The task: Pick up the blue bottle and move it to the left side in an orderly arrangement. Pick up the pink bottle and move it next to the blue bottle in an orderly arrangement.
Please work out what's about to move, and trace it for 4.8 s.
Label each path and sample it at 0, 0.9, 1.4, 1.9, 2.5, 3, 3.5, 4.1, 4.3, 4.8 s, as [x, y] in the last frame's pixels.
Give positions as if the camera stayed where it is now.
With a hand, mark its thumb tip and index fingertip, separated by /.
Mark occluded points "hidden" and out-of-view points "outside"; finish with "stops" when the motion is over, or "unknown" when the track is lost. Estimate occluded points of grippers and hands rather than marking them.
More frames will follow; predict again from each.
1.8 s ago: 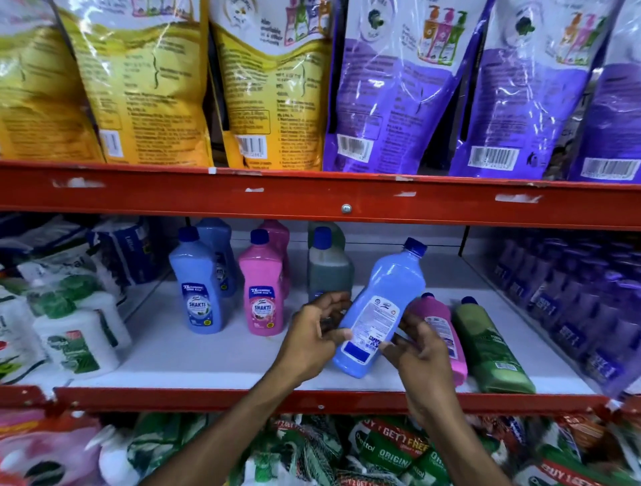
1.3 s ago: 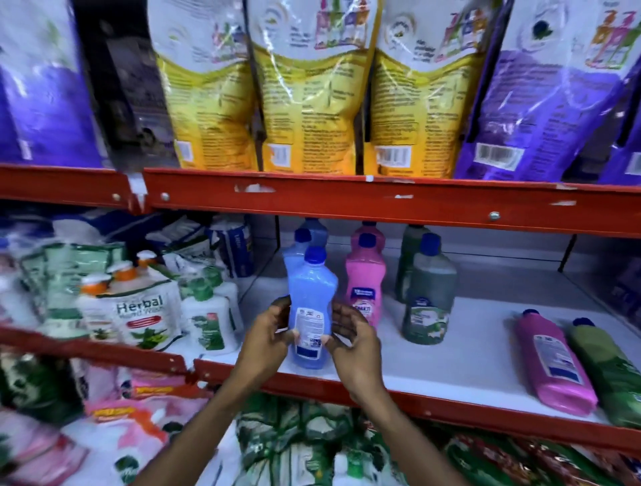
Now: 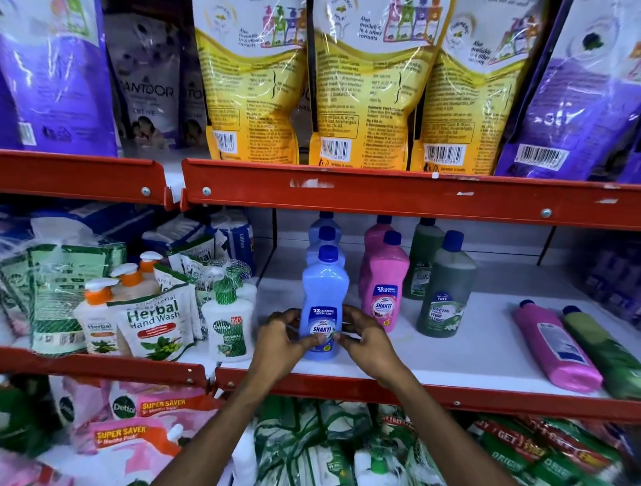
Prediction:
pink Shakti cleaner bottle: [556, 345] [556, 345] [556, 345] [550, 342] [516, 320] [402, 305] [395, 307] [389, 310] stops
left hand: [325, 337]/[313, 318] [322, 356]/[315, 330] [410, 334]/[407, 340] [542, 339]/[544, 356] [522, 339]/[515, 311] [389, 328]/[394, 298] [377, 334]/[381, 307] [397, 345]/[377, 335] [401, 343]/[371, 328] [397, 356]/[376, 332]
right hand: [335, 334]/[336, 307] [340, 349]/[334, 327] [494, 342]/[491, 332] [571, 343]/[566, 360] [544, 332]/[532, 323] [422, 325]/[423, 304] [419, 327]/[421, 319] [413, 347]/[402, 320] [411, 346]/[400, 320] [405, 356]/[397, 336]

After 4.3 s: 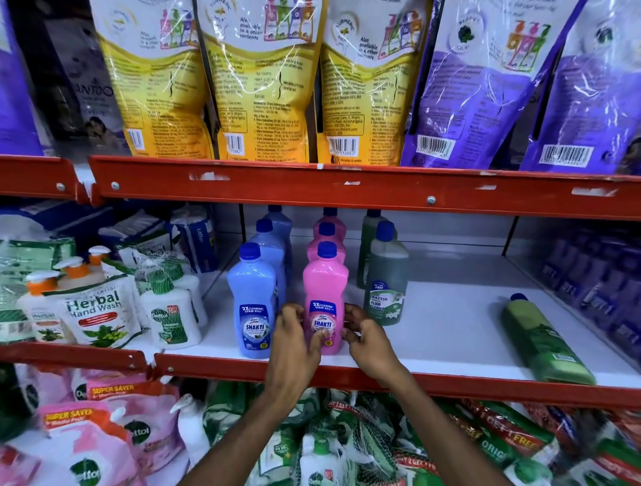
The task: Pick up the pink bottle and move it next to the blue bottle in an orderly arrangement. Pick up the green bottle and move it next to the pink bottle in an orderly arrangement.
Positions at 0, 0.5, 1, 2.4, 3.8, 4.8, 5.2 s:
green floor cleaner bottle: [545, 340] [545, 340] [545, 340] [503, 310] [395, 300] [396, 306] [395, 307]
left hand: [329, 329]/[302, 315] [326, 341]/[309, 319] [325, 346]/[308, 321] [489, 327]/[485, 305] [383, 333]/[376, 310] [394, 350]/[380, 333] [396, 353]/[378, 333]
right hand: [344, 333]/[335, 308] [338, 342]/[332, 323] [337, 344]/[334, 324] [520, 335]/[514, 313] [400, 343]/[401, 307] [413, 354]/[405, 331] [414, 354]/[407, 331]

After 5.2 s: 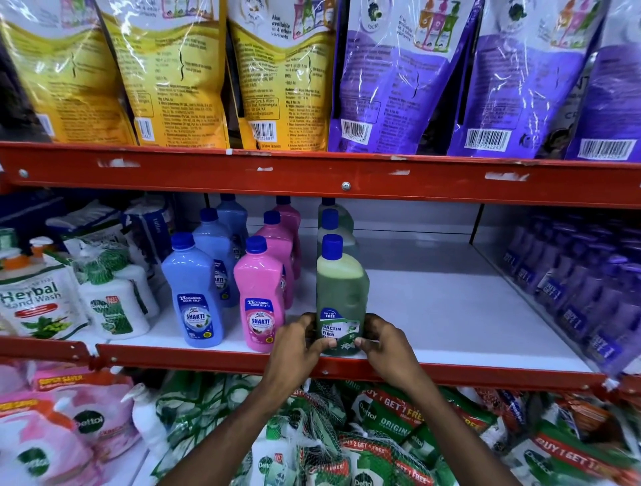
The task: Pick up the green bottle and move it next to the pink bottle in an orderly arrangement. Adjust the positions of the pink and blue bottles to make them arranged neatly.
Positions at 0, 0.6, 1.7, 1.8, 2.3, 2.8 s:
left hand: [337, 340]/[324, 321] [247, 340]/[237, 314] [243, 342]/[243, 321] [210, 345]/[208, 336] [194, 329]/[193, 310] [190, 329]/[194, 311]
right hand: [356, 341]/[351, 319] [283, 343]/[288, 313] [282, 338]/[288, 316] [268, 344]/[267, 325] [216, 334]/[213, 319] [210, 335]/[211, 319]

